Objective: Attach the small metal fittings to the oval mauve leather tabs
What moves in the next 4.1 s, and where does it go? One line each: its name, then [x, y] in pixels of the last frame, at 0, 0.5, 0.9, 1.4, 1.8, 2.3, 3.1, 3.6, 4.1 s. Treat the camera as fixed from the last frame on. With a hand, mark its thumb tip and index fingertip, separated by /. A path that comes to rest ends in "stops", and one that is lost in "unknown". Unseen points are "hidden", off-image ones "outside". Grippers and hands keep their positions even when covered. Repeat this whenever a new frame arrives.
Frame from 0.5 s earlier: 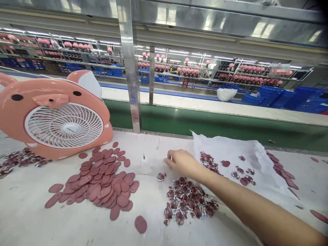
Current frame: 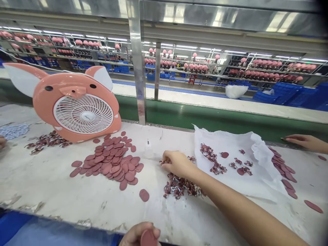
oval mauve leather tab: hidden [166, 244] outside outside outside outside outside outside outside
small brown and silver fitting: hidden [183, 227] [183, 245] outside outside outside outside outside outside
right hand: [164, 166]/[165, 163] [186, 230]/[176, 223] outside outside outside outside outside outside outside

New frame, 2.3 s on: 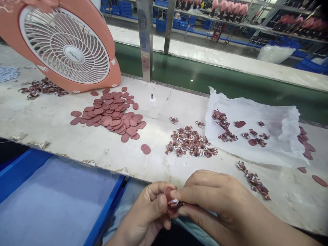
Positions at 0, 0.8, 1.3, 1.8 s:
oval mauve leather tab: [171, 200] [172, 200] [167, 202] [159, 200]
small brown and silver fitting: [175, 203] [176, 203] [172, 206] [164, 202]
left hand: [167, 197]/[172, 193] [169, 195]/[174, 193] [163, 199]/[169, 196] [152, 196]/[161, 194]
right hand: [181, 207]/[179, 212] [182, 210]/[179, 217] [177, 211]/[173, 220] [173, 221]/[162, 197]

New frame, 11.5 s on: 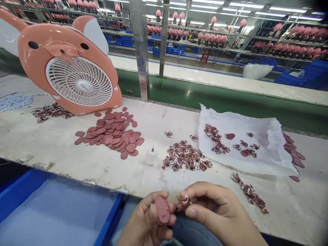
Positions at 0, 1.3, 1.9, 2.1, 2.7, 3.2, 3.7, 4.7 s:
oval mauve leather tab: hidden hidden hidden hidden hidden [185, 221] [177, 229] hidden
oval mauve leather tab: [162, 209] [165, 224] [165, 223] [164, 224] [164, 224] [162, 222] [155, 228] [148, 190]
small brown and silver fitting: [184, 201] [171, 224] [169, 224] [168, 225] [167, 228] [165, 225] [157, 232] [143, 200]
left hand: [157, 204]/[166, 197] [161, 214]/[172, 211] [162, 215]/[171, 212] [161, 215]/[169, 212] [159, 218]/[171, 214] [160, 213]/[168, 212] [151, 219]/[161, 219] [145, 204]/[142, 206]
right hand: [184, 212]/[179, 201] [175, 231]/[169, 231] [177, 227]/[168, 232] [175, 227]/[168, 231] [178, 228]/[168, 231] [173, 230]/[165, 233] [165, 235]/[152, 236] [151, 208]/[144, 199]

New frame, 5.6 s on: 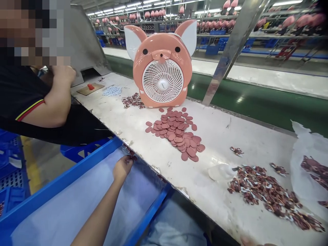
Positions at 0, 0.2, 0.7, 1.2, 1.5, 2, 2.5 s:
small translucent glue bottle: [221, 173] [221, 173] [221, 173] [221, 173] [221, 173] [260, 213] outside
oval mauve leather tab: hidden hidden hidden hidden hidden [205, 208] outside
left hand: [134, 158]/[132, 159] [135, 156]/[132, 157] [135, 156]/[132, 157] [129, 151]/[122, 145] [190, 183]/[192, 166] [197, 204]/[195, 199] outside/[246, 237]

